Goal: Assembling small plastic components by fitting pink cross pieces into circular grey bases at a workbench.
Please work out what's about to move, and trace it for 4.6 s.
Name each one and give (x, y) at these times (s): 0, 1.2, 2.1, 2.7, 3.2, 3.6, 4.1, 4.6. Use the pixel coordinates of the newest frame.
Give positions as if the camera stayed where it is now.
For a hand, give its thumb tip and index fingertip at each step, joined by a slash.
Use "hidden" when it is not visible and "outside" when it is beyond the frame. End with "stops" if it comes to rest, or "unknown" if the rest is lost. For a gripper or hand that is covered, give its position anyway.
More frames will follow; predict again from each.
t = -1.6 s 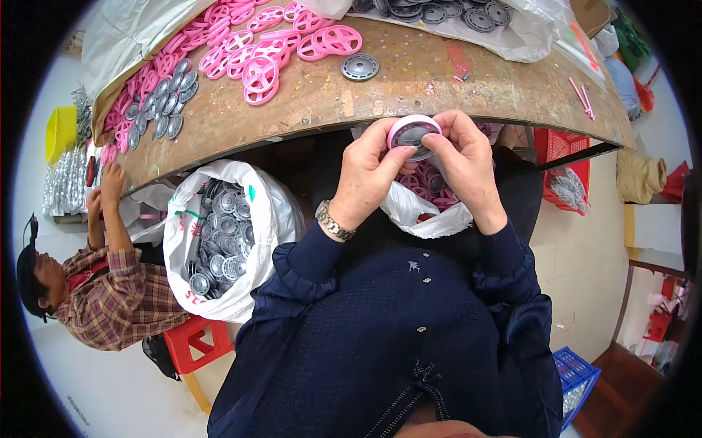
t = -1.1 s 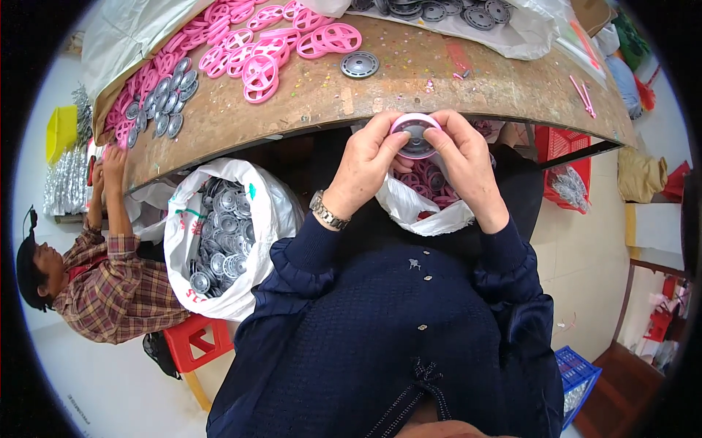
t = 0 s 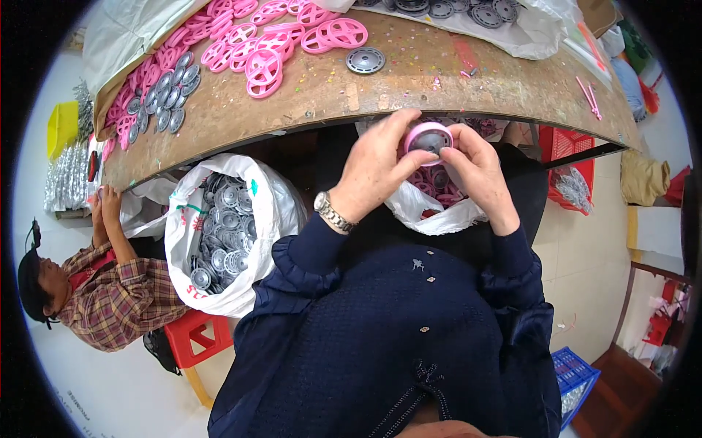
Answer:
pink cross-spoked wheel: (347, 33) (347, 33) (387, 70) (422, 102) (423, 109) (423, 116) (426, 123) hidden
grey round disc: (365, 60) (431, 86) (445, 85) (421, 113) (423, 120) (423, 128) (426, 132) hidden
left hand: (426, 152)/(414, 117) (412, 86)/(399, 39) (359, 54)/(386, 54) (398, 93)/(417, 96) (416, 120)/(414, 104) (413, 130)/(416, 105) (414, 130)/(419, 114) (292, 61)/(241, 42)
right hand: (445, 153)/(439, 142) (431, 89)/(430, 89) (454, 90)/(453, 81) (432, 110)/(429, 94) (432, 115)/(433, 106) (429, 117)/(425, 111) (429, 133)/(425, 119) (445, 175)/(447, 161)

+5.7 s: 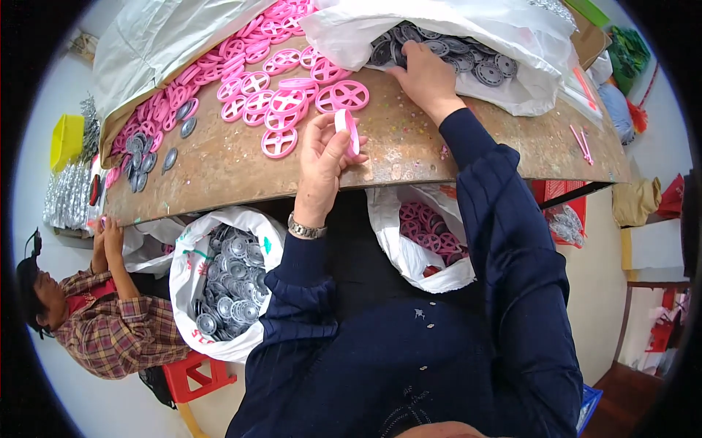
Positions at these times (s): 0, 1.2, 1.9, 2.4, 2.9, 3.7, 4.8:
pink cross-spoked wheel: (347, 134) (393, 152) (415, 170) (424, 172) (437, 198) hidden hidden
grey round disc: hidden (399, 146) (413, 178) (424, 176) (438, 200) hidden hidden
pink cross-spoked wheel: (349, 95) (349, 95) (349, 95) (349, 95) (349, 95) (368, 101) (383, 138)
left hand: (342, 130)/(338, 115) (371, 136)/(400, 133) (412, 179)/(415, 161) (416, 183)/(420, 167) (424, 204)/(423, 173) (381, 113)/(357, 78) (394, 159)/(362, 101)
right hand: (393, 65)/(407, 54) (425, 172)/(417, 161) (427, 171)/(422, 157) (432, 168)/(430, 164) (445, 197)/(442, 191) (444, 210)/(440, 201) (441, 67)/(440, 65)

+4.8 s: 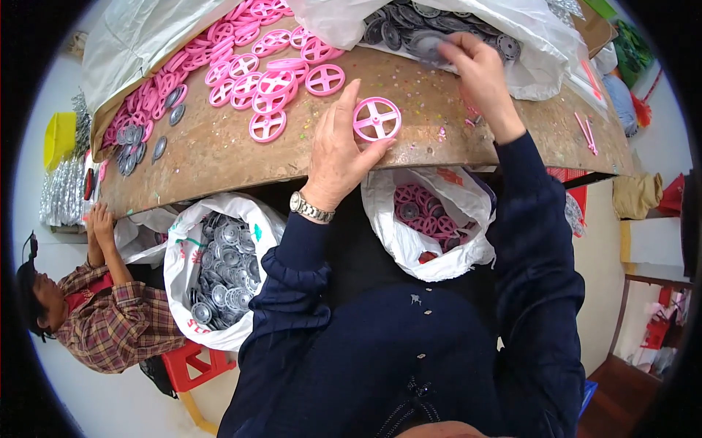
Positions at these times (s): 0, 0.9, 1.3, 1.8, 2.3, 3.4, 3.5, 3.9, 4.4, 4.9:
pink cross-spoked wheel: (376, 119) (409, 140) (417, 141) (410, 140) (403, 149) (424, 178) (424, 180) (421, 182) (426, 168) (409, 156)
grey round disc: (430, 47) (412, 138) (416, 150) (411, 147) (436, 148) (425, 171) (425, 173) (420, 182) (425, 172) (414, 164)
left hand: (388, 141)/(353, 81) (405, 151)/(399, 116) (406, 152)/(408, 130) (401, 144)/(401, 137) (390, 149)/(393, 142) (415, 180)/(417, 149) (413, 180)/(417, 150) (409, 184)/(416, 159) (415, 170)/(419, 151) (407, 180)/(398, 144)
right hand: (439, 46)/(438, 44) (423, 138)/(422, 113) (426, 154)/(426, 131) (426, 150)/(434, 129) (454, 141)/(445, 139) (445, 161)/(445, 155) (442, 163)/(442, 152) (435, 174)/(429, 159) (434, 159)/(431, 152) (414, 160)/(413, 148)

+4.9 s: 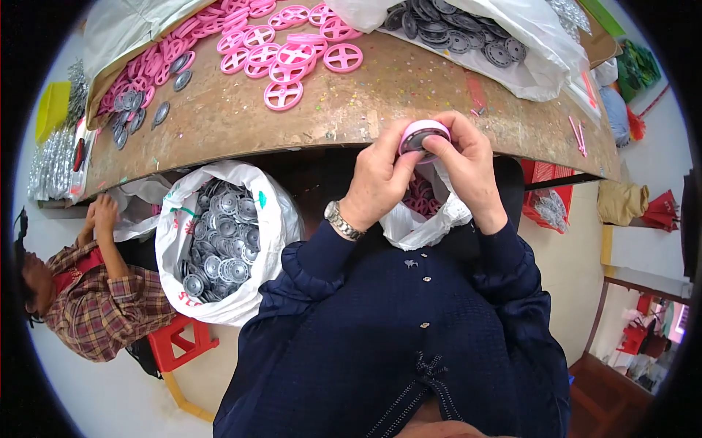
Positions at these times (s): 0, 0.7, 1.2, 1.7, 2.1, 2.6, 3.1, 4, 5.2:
pink cross-spoked wheel: (423, 135) (414, 195) hidden hidden hidden hidden hidden hidden hidden
pink cross-spoked wheel: (343, 57) (343, 57) (357, 65) (379, 80) (380, 77) (394, 80) (416, 95) hidden hidden
grey round disc: hidden hidden hidden hidden hidden (462, 40) (417, 91) (442, 108) (398, 187)
left hand: (416, 157)/(411, 124) (362, 92)/(358, 73) (349, 79)/(353, 72) (392, 96)/(366, 62) (383, 92)/(368, 66) (399, 97)/(377, 59) (417, 115)/(401, 67) (392, 120)/(400, 104) (402, 192)/(394, 188)
right hand: (426, 140)/(425, 129) (423, 191)/(426, 180) (463, 129)/(459, 122) (431, 35)/(451, 32) (438, 35)/(448, 35) (465, 36)/(469, 32) (444, 99)/(437, 88) (448, 98)/(445, 81) (410, 188)/(411, 189)

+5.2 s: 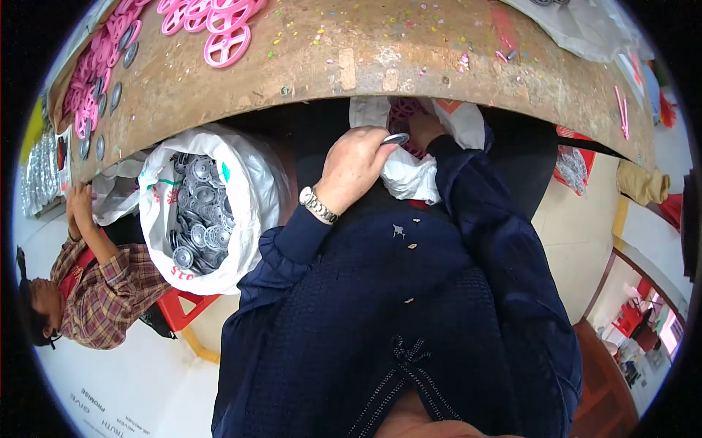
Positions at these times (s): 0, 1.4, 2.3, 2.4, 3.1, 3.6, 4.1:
pink cross-spoked wheel: hidden hidden hidden hidden (426, 120) (427, 83) (438, 68)
grey round disc: (395, 139) (398, 138) (388, 127) (385, 124) (410, 138) (418, 99) (438, 86)
left hand: (400, 146)/(390, 140) (399, 146)/(392, 136) (389, 138)/(385, 127) (384, 131)/(379, 128) (405, 146)/(416, 126) (418, 111)/(420, 92) (405, 91)/(420, 76)
right hand: (416, 128)/(418, 128) (396, 133)/(398, 122) (400, 130)/(397, 119) (407, 123)/(401, 116) (454, 130)/(439, 96) (441, 110)/(453, 63) (453, 104)/(462, 92)

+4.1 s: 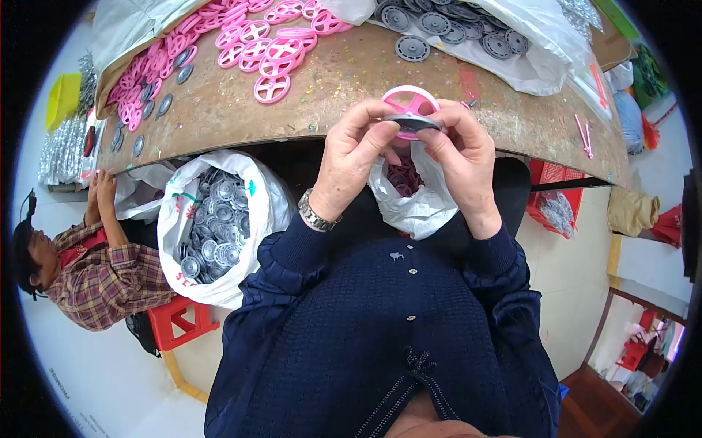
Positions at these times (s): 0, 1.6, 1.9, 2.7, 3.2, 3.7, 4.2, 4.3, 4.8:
pink cross-spoked wheel: (410, 111) (405, 121) (410, 124) (400, 121) (415, 155) hidden hidden hidden hidden
grey round disc: (410, 123) (407, 131) (410, 133) (401, 124) (417, 163) hidden hidden hidden hidden
pink cross-spoked wheel: (272, 88) (272, 88) (272, 88) (272, 88) (272, 88) (272, 88) (276, 88) (277, 91) (329, 101)
grey round disc: (412, 48) (412, 48) (412, 48) (412, 48) (412, 48) (412, 48) (410, 48) (410, 46) (394, 57)
left hand: (389, 125)/(400, 117) (395, 132)/(397, 116) (404, 138)/(400, 123) (393, 135)/(391, 100) (406, 157)/(400, 137) (305, 106)/(280, 85) (293, 90)/(257, 73) (293, 92)/(259, 73) (345, 117)/(309, 72)
right hand: (421, 135)/(426, 125) (419, 133)/(414, 120) (418, 129)/(415, 124) (413, 129)/(410, 117) (423, 153)/(423, 147) (428, 78)/(432, 62) (404, 58)/(416, 44) (409, 54)/(416, 43) (408, 54)/(411, 56)

